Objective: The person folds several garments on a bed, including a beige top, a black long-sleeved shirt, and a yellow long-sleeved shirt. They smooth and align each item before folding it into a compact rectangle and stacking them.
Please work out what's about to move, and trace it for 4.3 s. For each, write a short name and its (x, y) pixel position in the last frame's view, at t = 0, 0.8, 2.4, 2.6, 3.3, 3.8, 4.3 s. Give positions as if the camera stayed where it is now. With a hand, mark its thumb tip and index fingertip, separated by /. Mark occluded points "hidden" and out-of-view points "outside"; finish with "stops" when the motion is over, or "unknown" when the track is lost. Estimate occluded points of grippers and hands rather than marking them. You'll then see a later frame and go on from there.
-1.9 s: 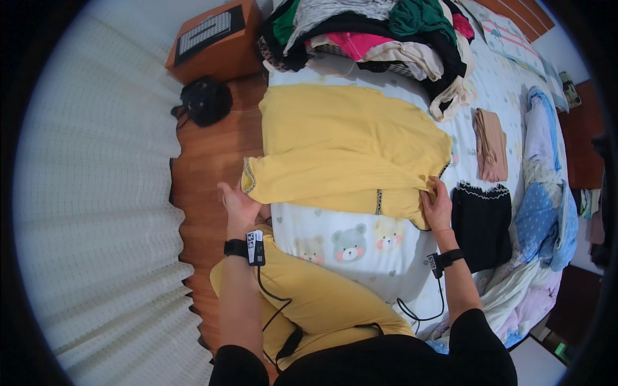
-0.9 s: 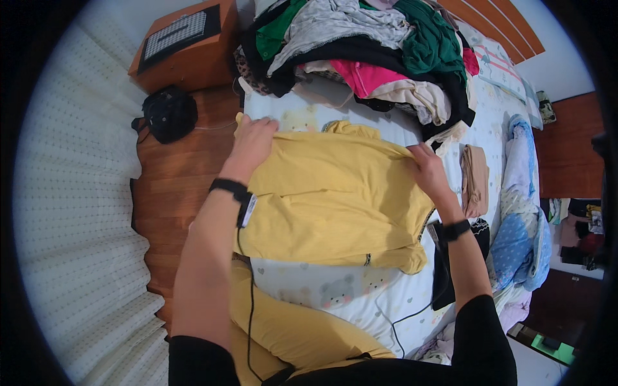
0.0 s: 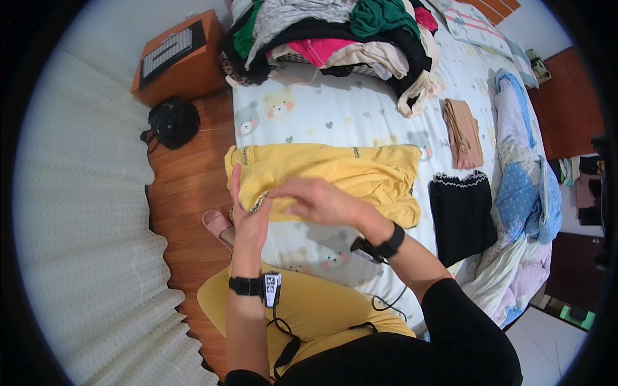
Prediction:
yellow long-sleeved shirt: (333, 174) (329, 186) (323, 179) (322, 181) (321, 186) (316, 177) (320, 184)
left hand: (270, 199)/(251, 172) (256, 238)/(261, 230) (188, 187)/(185, 175) (252, 201)/(252, 194) (281, 229)/(268, 219) (215, 176)/(202, 169) (228, 174)/(216, 167)
right hand: (293, 205)/(281, 187) (395, 162)/(396, 156) (409, 149)/(403, 144) (414, 167)/(411, 159) (413, 170)/(414, 170) (391, 136)/(394, 125) (410, 165)/(415, 138)

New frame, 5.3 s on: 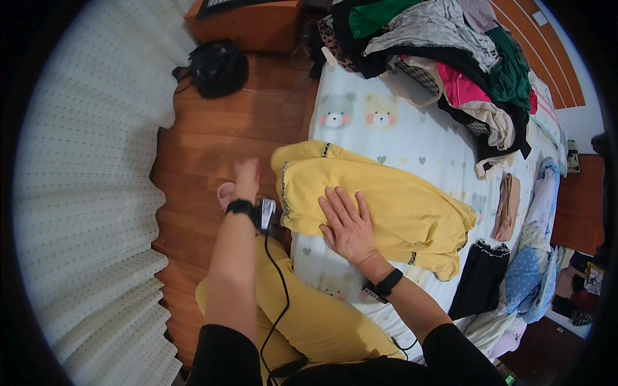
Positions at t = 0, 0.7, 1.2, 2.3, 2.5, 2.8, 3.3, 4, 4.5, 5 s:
yellow long-sleeved shirt: (375, 205) (380, 211) (416, 225) (423, 229) (446, 238) (445, 230) (428, 277) (474, 274) (482, 275) hidden
left hand: (261, 152)/(263, 155) (271, 177)/(265, 168) (329, 192)/(320, 173) (353, 204)/(344, 188) (415, 248)/(415, 224) (416, 217)/(405, 205) (409, 275)/(406, 255) (339, 290)/(338, 278) (339, 296)/(339, 290) (344, 287)/(343, 281)
right hand: (324, 227)/(323, 198) (304, 238)/(329, 195) (365, 230)/(352, 215) (367, 262)/(402, 226) (395, 246)/(411, 227) (437, 244)/(423, 227) (443, 285)/(427, 269) (475, 295)/(481, 294) (469, 281)/(482, 271) (509, 73)/(505, 73)

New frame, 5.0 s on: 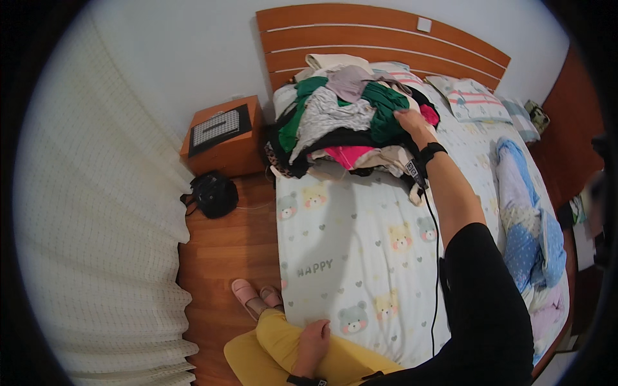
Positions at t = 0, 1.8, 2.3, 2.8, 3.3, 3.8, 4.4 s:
dark green top: (386, 108) (362, 280) (374, 306) (374, 315) (375, 307) (382, 307) (370, 306)
left hand: (328, 327)/(328, 322) (362, 309)/(356, 297) (361, 324)/(365, 314) (391, 364)/(397, 360) (350, 318)/(349, 313) (362, 295)/(364, 291) (181, 275)/(175, 266)
right hand: (395, 110)/(396, 111) (427, 299)/(431, 285) (405, 320)/(403, 310) (369, 338)/(362, 332) (365, 324)/(360, 317) (366, 322)/(361, 315) (369, 319)/(365, 312)

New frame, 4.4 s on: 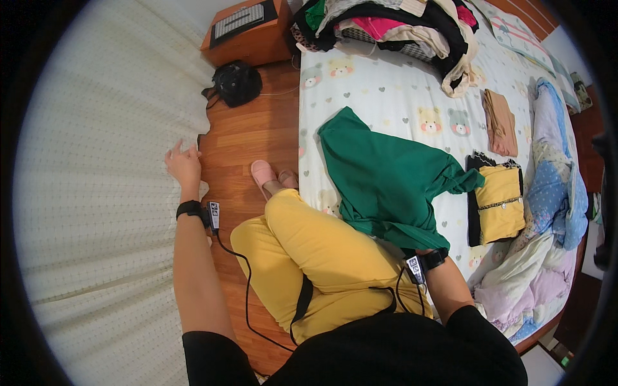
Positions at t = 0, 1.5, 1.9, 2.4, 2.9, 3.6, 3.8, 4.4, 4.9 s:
dark green top: (391, 183) (350, 201) (304, 184) (277, 258) (267, 293) (364, 203) (376, 102) (369, 148) (373, 148)
left hand: (193, 150)/(188, 141) (294, 221)/(302, 197) (278, 243)/(261, 215) (271, 268)/(256, 239) (280, 289)/(252, 243) (138, 193)/(150, 130) (139, 61)/(145, 36) (281, 210)/(280, 203) (287, 213)/(284, 203)
right hand: (388, 201)/(385, 193) (496, 55)/(457, 33) (433, 99)/(420, 102) (303, 195)/(300, 217) (305, 289)/(266, 222) unknown

